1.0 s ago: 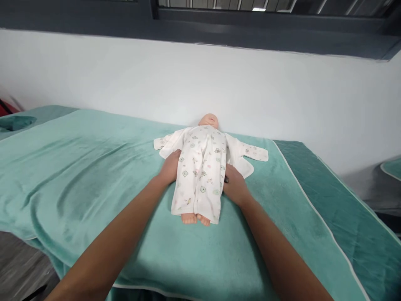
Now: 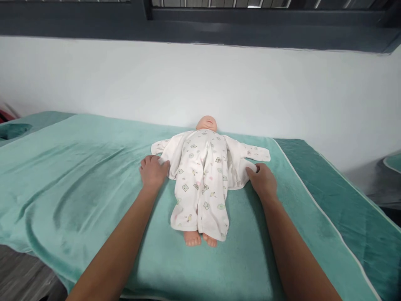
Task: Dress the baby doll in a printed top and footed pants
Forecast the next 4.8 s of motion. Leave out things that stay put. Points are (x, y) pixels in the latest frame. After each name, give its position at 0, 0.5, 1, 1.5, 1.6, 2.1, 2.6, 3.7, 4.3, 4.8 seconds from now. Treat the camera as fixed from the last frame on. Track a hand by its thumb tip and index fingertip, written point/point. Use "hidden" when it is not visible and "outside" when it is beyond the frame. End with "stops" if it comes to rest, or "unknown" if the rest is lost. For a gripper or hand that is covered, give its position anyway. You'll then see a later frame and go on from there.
white printed baby top: (207, 148) (204, 148) (201, 148) (204, 139) (205, 138) (205, 142) (205, 149) stops
left hand: (167, 162)/(161, 157) (163, 160)/(160, 160) (160, 154)/(159, 164) (213, 164)/(210, 167) (211, 164)/(207, 169) (187, 162)/(183, 175) (201, 131)/(203, 135) (205, 125)/(206, 127) stops
right hand: (248, 167)/(252, 167) (230, 148)/(230, 151) (212, 135)/(213, 145) (211, 133)/(212, 143) (207, 135)/(209, 142) (210, 141)/(211, 144) (219, 135)/(220, 136) (208, 125)/(208, 130) (208, 125)/(208, 129) (206, 129)/(207, 129)

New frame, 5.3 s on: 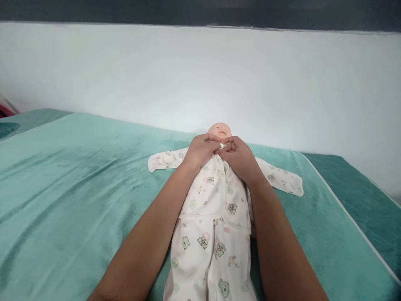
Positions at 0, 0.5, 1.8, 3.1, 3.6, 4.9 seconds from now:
left hand: (219, 148)/(222, 143) (212, 153)/(221, 144) (213, 162)/(220, 155) (223, 155)/(224, 159) (223, 156)/(223, 163) (217, 164)/(224, 164)
right hand: (219, 151)/(221, 144) (226, 156)/(222, 149) (223, 174)/(227, 166) (230, 158)/(227, 159) (224, 162)/(225, 160) (218, 184)/(232, 186)

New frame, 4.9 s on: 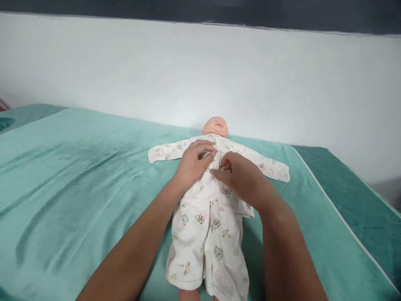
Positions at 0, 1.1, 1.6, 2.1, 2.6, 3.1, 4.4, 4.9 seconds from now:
left hand: (213, 152)/(219, 152) (212, 158)/(210, 163) (219, 161)/(217, 166) (219, 161)/(218, 166) (219, 160)/(217, 167) (216, 164)/(217, 169) (178, 157)/(186, 143) (156, 157)/(157, 142)
right hand: (214, 170)/(226, 171) (221, 171)/(223, 174) (226, 161)/(228, 169) (222, 159)/(223, 163) (214, 166)/(219, 163) (213, 170)/(217, 165) (209, 199)/(211, 209) (243, 162)/(238, 162)

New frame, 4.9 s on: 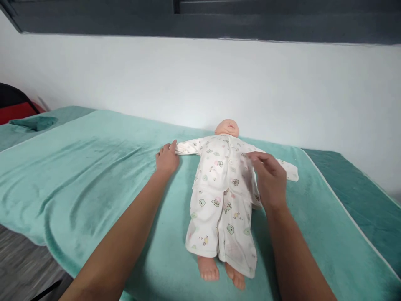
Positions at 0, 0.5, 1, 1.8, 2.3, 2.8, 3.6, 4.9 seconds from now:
left hand: (174, 154)/(174, 140) (163, 150)/(165, 137) (163, 151)/(166, 139) (164, 149)/(167, 140) (161, 150)/(164, 141) (159, 151)/(161, 143) (158, 156)/(161, 149) (159, 154)/(163, 150)
right hand: (254, 157)/(249, 158) (288, 172)/(286, 168) (297, 172)/(293, 170) (261, 164)/(265, 155) (239, 146)/(235, 139) (227, 140)/(221, 136) (211, 278)/(197, 261) (228, 275)/(218, 281)

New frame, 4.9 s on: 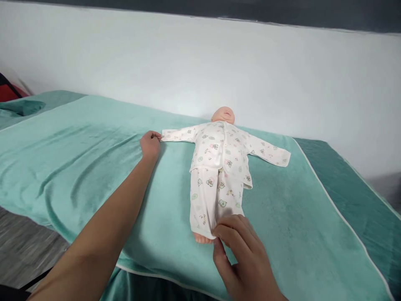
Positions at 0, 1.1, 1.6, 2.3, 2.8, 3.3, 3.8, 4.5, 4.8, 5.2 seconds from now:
left hand: (157, 141)/(161, 137) (157, 141)/(161, 136) (157, 140)/(161, 136) (156, 140)/(161, 136) (156, 140)/(161, 136) (157, 140)/(160, 136) (157, 139)/(160, 135) (157, 136)/(161, 132) (161, 133)/(164, 130) (169, 132)/(172, 133)
right hand: (221, 236)/(213, 240) (208, 228)/(201, 226) (221, 239)/(226, 230) (239, 245)/(236, 247) (242, 243)/(240, 241) (219, 155)/(221, 135) (211, 160)/(211, 146) (229, 146)/(231, 135) (228, 147)/(231, 135) (236, 141)/(238, 133)

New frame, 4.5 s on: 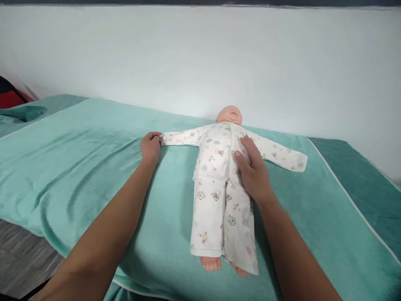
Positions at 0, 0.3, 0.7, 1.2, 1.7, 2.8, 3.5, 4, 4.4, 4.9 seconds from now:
left hand: (158, 139)/(162, 135) (162, 137)/(165, 133) (171, 135)/(174, 136) (179, 142)/(174, 136) (179, 142)/(173, 136) (174, 138)/(171, 135) (172, 137)/(171, 136) stops
right hand: (237, 152)/(239, 138) (236, 152)/(239, 138) (245, 145)/(246, 135) (284, 161)/(286, 155) (288, 159)/(288, 154) (262, 171)/(261, 162) (256, 170)/(249, 174) (258, 169)/(250, 167) (254, 184)/(259, 195) (253, 181)/(256, 192)

